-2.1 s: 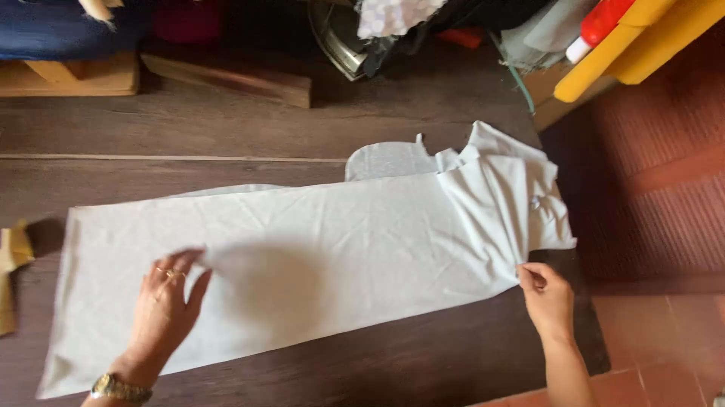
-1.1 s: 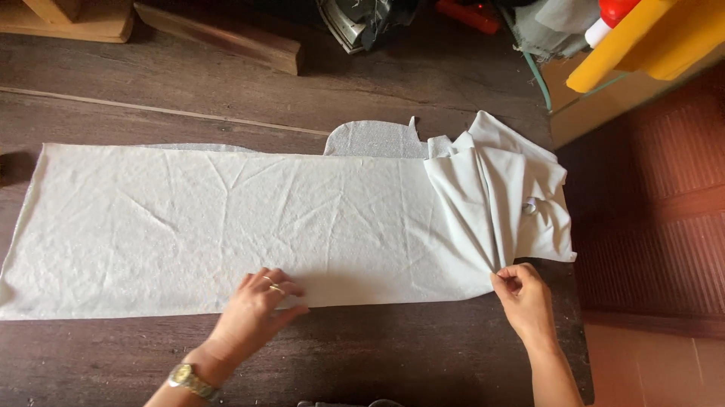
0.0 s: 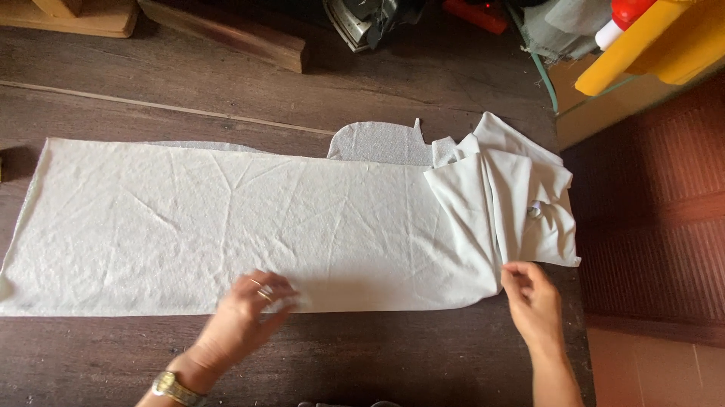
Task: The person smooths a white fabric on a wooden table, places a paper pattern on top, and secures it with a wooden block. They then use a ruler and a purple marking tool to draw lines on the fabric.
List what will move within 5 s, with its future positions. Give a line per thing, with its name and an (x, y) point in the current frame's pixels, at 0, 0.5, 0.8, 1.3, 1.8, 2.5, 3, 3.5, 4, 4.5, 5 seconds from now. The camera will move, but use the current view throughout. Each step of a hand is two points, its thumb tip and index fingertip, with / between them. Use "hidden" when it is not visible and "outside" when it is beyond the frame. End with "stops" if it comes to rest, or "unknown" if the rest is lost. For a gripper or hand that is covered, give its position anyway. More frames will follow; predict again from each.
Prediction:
left hand: (296, 306)/(304, 298) (204, 257)/(188, 219) (200, 256)/(185, 219) (233, 261)/(235, 221) (259, 297)/(260, 240) (155, 239)/(130, 205) (186, 240)/(166, 204) (95, 249)/(59, 222) (252, 267)/(237, 221) (238, 265)/(215, 223) (102, 260)/(60, 235)
right hand: (502, 277)/(502, 269) (449, 242)/(437, 233) (456, 249)/(445, 240) (356, 257)/(343, 248) (398, 281)/(386, 279) (446, 244)/(437, 236) (431, 250)/(425, 236) (436, 258)/(432, 243) (360, 255)/(371, 217) (365, 264)/(372, 228) (452, 237)/(448, 215)

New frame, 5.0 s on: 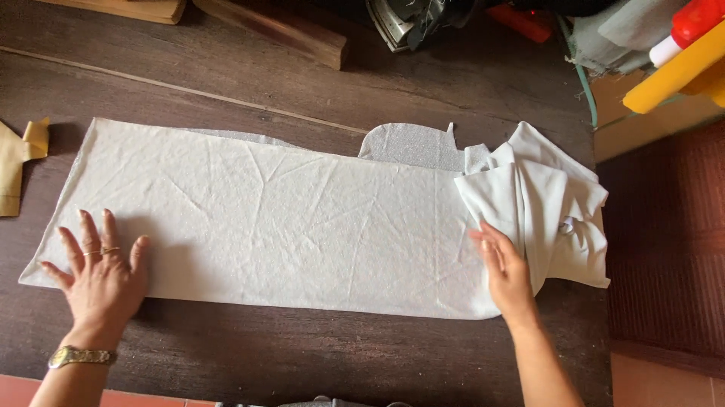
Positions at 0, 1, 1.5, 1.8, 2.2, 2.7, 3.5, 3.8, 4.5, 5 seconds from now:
white fabric: (334, 226) (338, 229) (346, 231) (347, 232) (334, 237) (323, 239) (330, 277) (315, 288) (290, 284) (293, 280)
left hand: (141, 238)/(103, 210) (158, 227)/(120, 197) (151, 227)/(115, 196) (150, 227)/(115, 197) (140, 238)/(105, 207) (138, 237)/(103, 206) (107, 273)/(72, 236) (91, 281)/(59, 245) (149, 224)/(131, 180) (100, 205)/(65, 164)
right hand: (483, 245)/(479, 222) (446, 268)/(451, 231) (448, 281)/(456, 241) (449, 283)/(457, 244) (445, 292)/(454, 253) (507, 269)/(548, 264) (498, 326)/(525, 316) unknown

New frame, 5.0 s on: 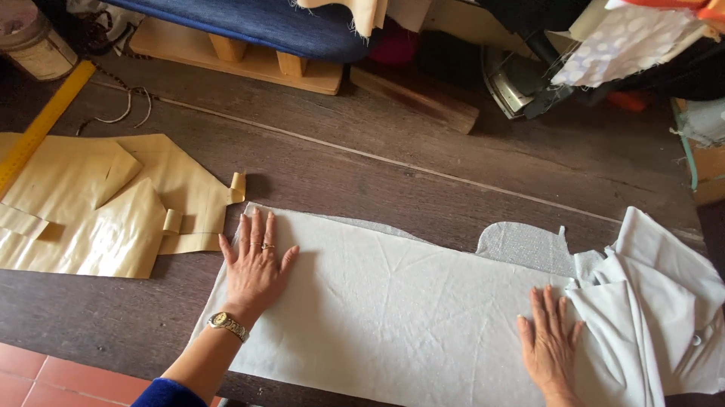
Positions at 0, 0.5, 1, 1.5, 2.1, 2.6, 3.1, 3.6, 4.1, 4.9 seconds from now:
white fabric: (459, 326) (450, 328) (442, 328) (445, 325) (431, 330) (427, 325) (429, 328) (440, 335) (432, 328) (436, 326)
left hand: (297, 249)/(271, 213) (287, 253)/(262, 216) (225, 286)/(227, 249) (157, 295)/(156, 262) (358, 361)/(359, 313) (302, 344)/(296, 292) (279, 328)/(269, 279) (358, 363)/(359, 315) (265, 327)/(258, 278) (274, 336)/(270, 285)
right hand: (521, 321)/(535, 291) (528, 321)/(541, 293) (529, 341)/(539, 312) (541, 361)/(551, 333) (386, 346)/(401, 312) (481, 365)/(505, 338) (534, 376)/(562, 358) (410, 333)/(431, 303) (490, 360)/(512, 338) (570, 388)/(585, 361)

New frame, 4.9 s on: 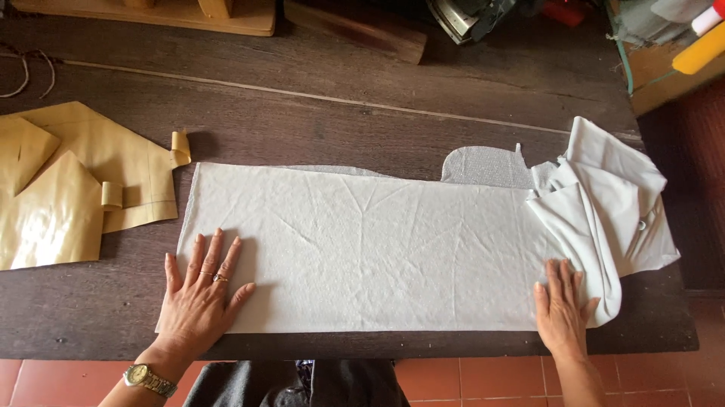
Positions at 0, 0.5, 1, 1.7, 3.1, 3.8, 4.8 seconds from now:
white fabric: (413, 251) (411, 257) (405, 265) (430, 272) (439, 279) (423, 278) (433, 279)
left hand: (251, 290)/(237, 240) (249, 296)/(234, 245) (243, 309)/(229, 255) (261, 300)/(234, 259) (279, 302)/(248, 261) (377, 338)/(381, 325) (427, 368)/(442, 356)
right hand: (540, 284)/(551, 259) (539, 295)/(551, 269) (543, 302)/(553, 276) (569, 300)/(568, 274) (543, 307)/(547, 273) (571, 317)/(567, 299) (539, 363)/(542, 355)

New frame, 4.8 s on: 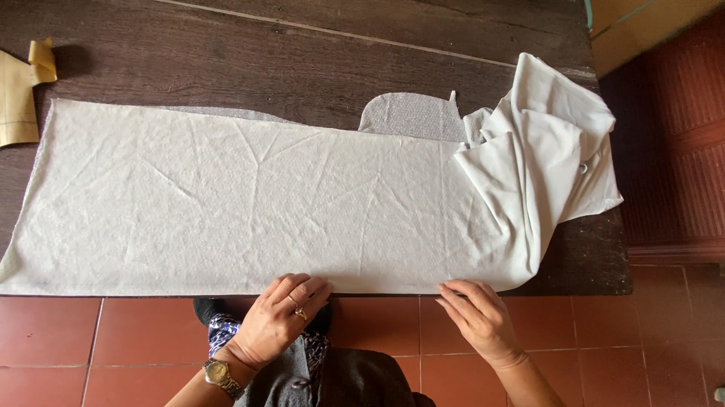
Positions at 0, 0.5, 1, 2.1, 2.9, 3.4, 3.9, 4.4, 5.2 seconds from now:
white fabric: (328, 207) (327, 207) (327, 208) (328, 207) (333, 213) (332, 213) (329, 216) (262, 215) (229, 213)
left hand: (314, 300)/(330, 287) (309, 300)/(327, 285) (307, 298)/(326, 286) (305, 299)/(327, 282) (210, 306)/(218, 288) (181, 308)/(201, 290) (159, 314)/(163, 296) (15, 318)/(34, 298) outside
right hand: (441, 296)/(441, 286) (446, 296)/(446, 286) (448, 294)/(447, 287) (447, 296)/(445, 287) (311, 305)/(308, 293) (298, 299)/(289, 295) (291, 313)/(292, 298) (145, 312)/(138, 297) (138, 301)/(119, 293)

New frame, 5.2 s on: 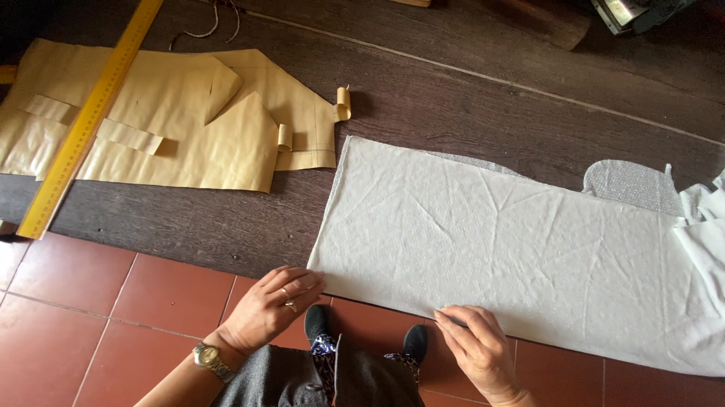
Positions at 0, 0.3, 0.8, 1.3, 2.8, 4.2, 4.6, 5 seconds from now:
white fabric: (538, 260) (528, 255) (526, 258) (405, 53) stops
yellow ruler: (99, 103) (99, 103) (99, 103) (99, 103) (109, 88) (241, 30) (261, 5) (256, 8)
tan paper strip: (100, 128) (100, 128) (100, 128) (100, 128) (100, 128) (375, 73) (356, 58) (356, 58)
left hand: (315, 302)/(325, 288) (292, 297)/(308, 285) (289, 295)/(300, 285) (229, 259)/(232, 240) (80, 170)/(62, 153) (165, 21)/(172, 31) (202, 9)/outside (179, 23)/outside
right hand: (440, 319)/(437, 311) (440, 318)/(435, 311) (433, 325)/(434, 314) (425, 289)/(417, 282) (207, 154)/(205, 151) (430, 70)/(429, 62) (342, 105)/(339, 111) (287, 141)/(289, 148)

